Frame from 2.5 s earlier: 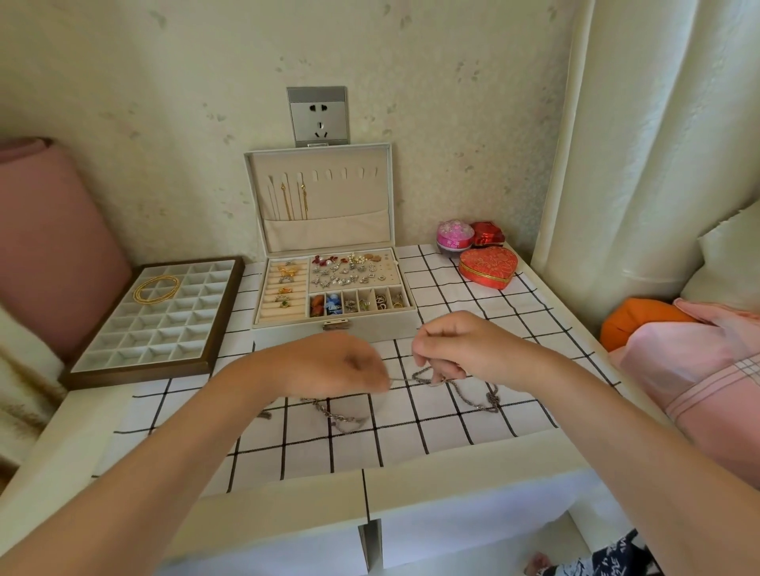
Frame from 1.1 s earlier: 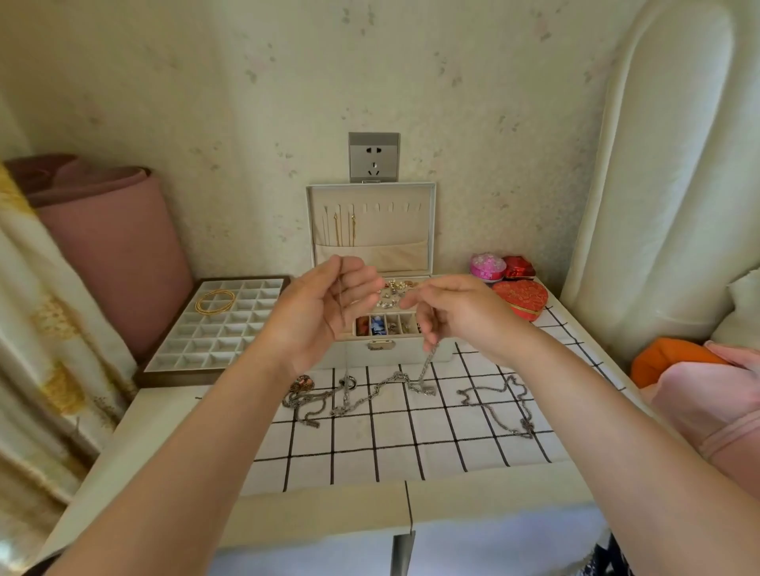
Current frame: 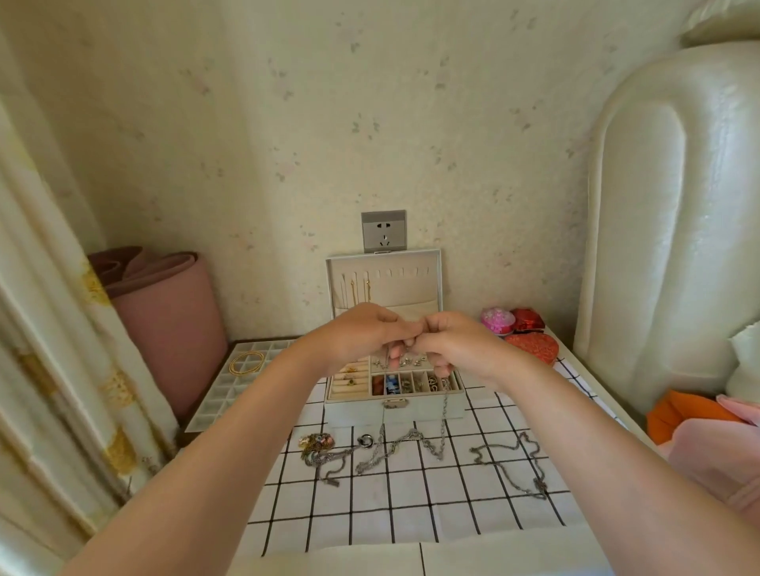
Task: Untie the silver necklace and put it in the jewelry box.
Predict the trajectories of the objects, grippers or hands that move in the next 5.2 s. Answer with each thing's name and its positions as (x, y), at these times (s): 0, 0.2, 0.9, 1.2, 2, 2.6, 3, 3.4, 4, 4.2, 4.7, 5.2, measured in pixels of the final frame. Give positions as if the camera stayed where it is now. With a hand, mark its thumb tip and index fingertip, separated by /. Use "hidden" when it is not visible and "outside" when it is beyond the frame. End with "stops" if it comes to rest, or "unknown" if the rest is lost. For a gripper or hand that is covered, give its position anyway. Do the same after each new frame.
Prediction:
silver link chain necklace with pendant: (413, 435) (410, 425) (423, 407) (453, 389) (504, 343) (445, 333) (446, 335) (456, 338) (442, 327) (444, 331) (435, 298) (419, 304)
left hand: (422, 328)/(412, 350) (417, 303)/(411, 325) (402, 297)/(402, 317) (418, 286)/(417, 297) (453, 270)/(458, 279) (419, 263)/(421, 274) (418, 266)/(418, 282) (428, 296)/(432, 295) (415, 306)/(420, 298) (418, 311)/(420, 299) (417, 308)/(419, 301) (420, 305)/(415, 309)
right hand: (410, 348)/(408, 349) (416, 322)/(413, 325) (446, 295)/(453, 310) (453, 304)/(450, 318) (482, 265)/(482, 280) (434, 258)/(436, 273) (432, 269)/(440, 288) (436, 300)/(434, 315) (454, 364)/(463, 344) (456, 365)/(468, 365) (440, 295)/(437, 296) (421, 300)/(415, 296)

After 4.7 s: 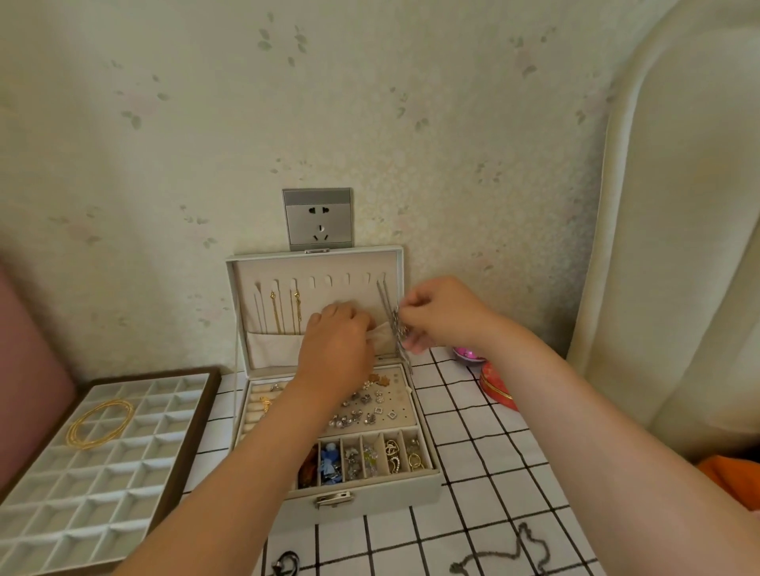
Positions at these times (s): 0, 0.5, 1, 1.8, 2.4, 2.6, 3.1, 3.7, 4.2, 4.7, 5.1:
silver link chain necklace with pendant: (397, 325) (372, 329) (382, 310) (375, 313) (381, 306) stops
dark silver chain necklace: (505, 552) (505, 552) (505, 552) (505, 552) (505, 552) (505, 552) (505, 552) (505, 552) (504, 569) (502, 555) (455, 512)
left hand: (368, 334)/(372, 322) (373, 330)/(365, 334) (368, 315)/(356, 340) (347, 329)/(362, 321) (355, 336)/(361, 330) (354, 334)/(362, 327) (357, 330)/(362, 326) (423, 404)/(434, 397) (466, 568)/(464, 547) (474, 529)/(481, 514) (446, 429)/(461, 457)
right hand: (403, 316)/(398, 318) (375, 320)/(367, 314) (359, 352)/(392, 347) (379, 297)/(369, 289) (402, 315)/(400, 320) (381, 299)/(380, 298) (383, 324)/(371, 316) (446, 409)/(437, 413) (488, 563)/(475, 552) (476, 503)/(478, 522) (474, 432)/(478, 461)

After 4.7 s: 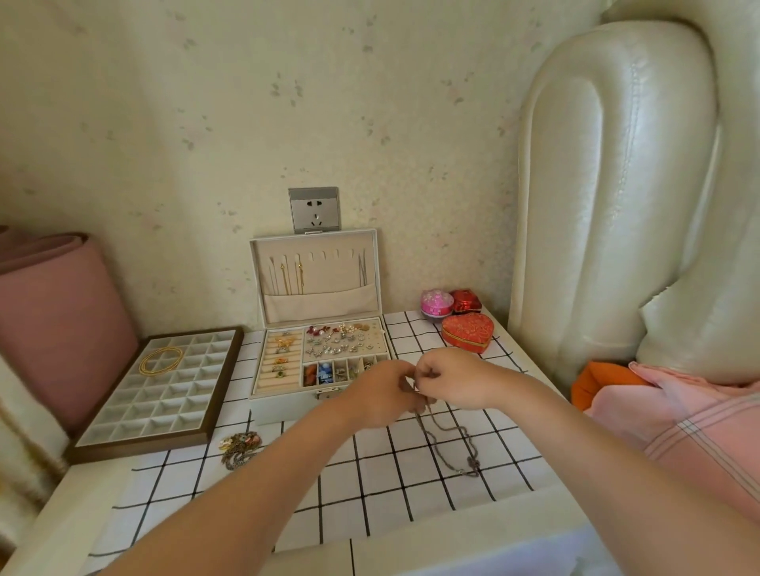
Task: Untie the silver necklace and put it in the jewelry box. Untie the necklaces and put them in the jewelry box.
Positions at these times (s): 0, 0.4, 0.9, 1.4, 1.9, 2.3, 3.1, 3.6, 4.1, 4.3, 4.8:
dark silver chain necklace: (446, 435) (409, 397) (395, 299) (370, 290) (353, 288) (350, 277) (366, 284) (359, 273) (352, 273) (352, 271) (348, 266)
left hand: (418, 400)/(425, 395) (394, 329)/(405, 348) (357, 236)/(370, 249) (339, 251)/(348, 258) (338, 245)/(337, 262) (342, 266)/(345, 283) (356, 293)/(363, 288) (340, 285)/(350, 279) (342, 292)/(344, 287) (342, 292)/(345, 288) (342, 296)/(341, 280)
right hand: (419, 384)/(419, 393) (410, 328)/(410, 342) (378, 230)/(379, 236) (359, 239)/(353, 240) (357, 238)/(358, 240) (357, 262)/(357, 266) (374, 309)/(380, 317) (366, 271)/(366, 275) (353, 260)/(348, 258) (354, 285)/(349, 279) (354, 290)/(345, 284)

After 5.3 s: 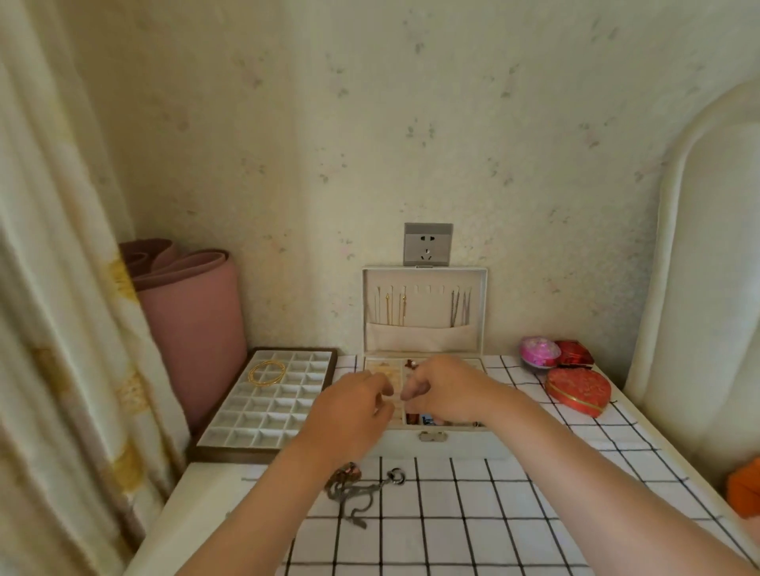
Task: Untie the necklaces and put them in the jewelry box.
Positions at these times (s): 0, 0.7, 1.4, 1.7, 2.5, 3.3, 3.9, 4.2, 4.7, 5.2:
tangled necklaces with ring pendant: (356, 489) (365, 496) (418, 511) (417, 516) (402, 522) (398, 489) (389, 493) (385, 487) (389, 490) (384, 501)
left hand: (392, 398)/(395, 386) (359, 507)/(364, 488) (417, 501)/(422, 487) (419, 492)/(421, 488) (394, 506)/(406, 515) (376, 467)/(382, 477) (382, 436)/(383, 459) (393, 456)/(391, 477) (379, 434)/(372, 452) (365, 430)/(368, 449)
right hand: (403, 405)/(400, 401) (382, 494)/(368, 484) (450, 507)/(439, 502) (461, 518)/(449, 502) (421, 525)/(409, 514) (419, 478)/(422, 482) (419, 485)/(417, 492) (429, 450)/(421, 452) (420, 477)/(420, 499) (425, 453)/(420, 488)

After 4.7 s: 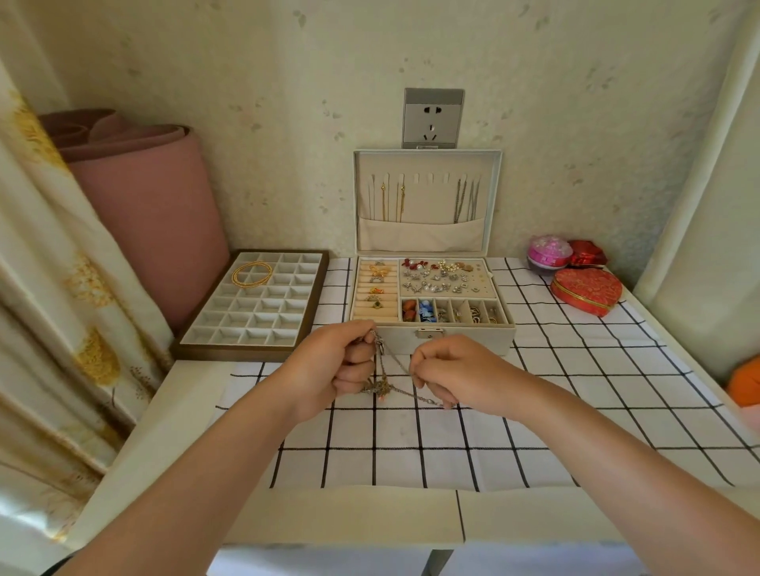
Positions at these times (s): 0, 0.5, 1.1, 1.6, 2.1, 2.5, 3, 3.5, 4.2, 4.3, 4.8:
tangled necklaces with ring pendant: (386, 381) (381, 392) (394, 401) (386, 392) (385, 379) (380, 390) (373, 441) (373, 429) (391, 403) (394, 399) (409, 390)
left hand: (375, 326)/(367, 342) (360, 322)/(363, 340) (390, 328)/(385, 349) (378, 338)/(378, 354) (383, 357)/(391, 365) (376, 362)/(367, 390) (358, 401)/(369, 401) (365, 381)/(362, 375) (384, 339)/(397, 337) (373, 328)/(386, 329) (341, 309)/(352, 310)
right hand: (419, 367)/(418, 386) (425, 345)/(418, 377) (393, 385)/(379, 357) (417, 347)/(399, 353) (429, 319)/(427, 347) (418, 368)/(448, 406) (398, 418)/(407, 432) (406, 402)/(405, 400) (394, 381)/(387, 369) (397, 371)/(390, 369) (417, 325)/(418, 343)

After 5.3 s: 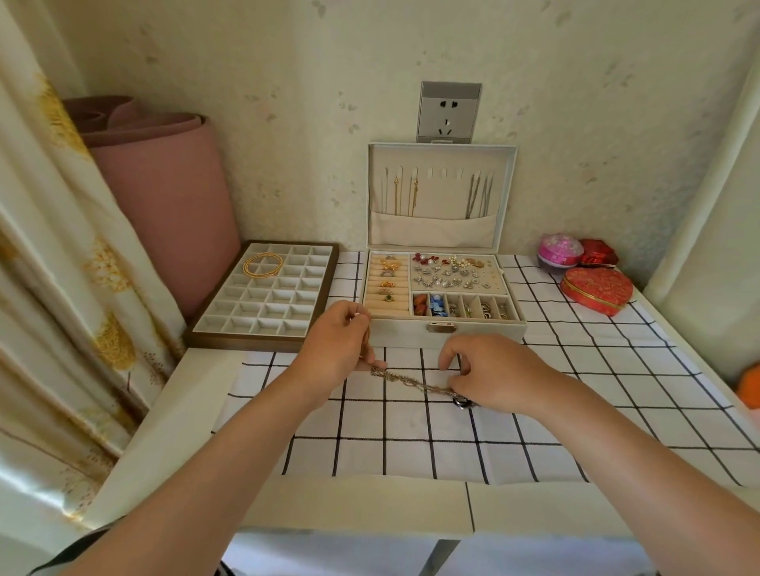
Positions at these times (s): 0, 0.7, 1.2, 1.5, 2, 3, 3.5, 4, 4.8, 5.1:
tangled necklaces with ring pendant: (413, 384) (381, 384) (386, 377) (386, 380) (435, 381) (439, 381) (435, 382) stops
left hand: (364, 316)/(374, 318) (342, 354)/(354, 344) (383, 373)/(375, 379) (380, 377)/(383, 381) (385, 341)/(398, 344) (398, 341)/(407, 335) (395, 345)/(409, 342) (403, 345)/(419, 344) (406, 343)/(408, 352) (398, 343)/(405, 349)
right hand: (448, 377)/(439, 368) (396, 384)/(384, 380) (385, 374)/(373, 369) (387, 379)/(385, 379) (411, 335)/(408, 347) (414, 340)/(413, 351) (427, 328)/(419, 347) (426, 318)/(435, 341) (408, 348)/(407, 349) (424, 340)/(426, 361)

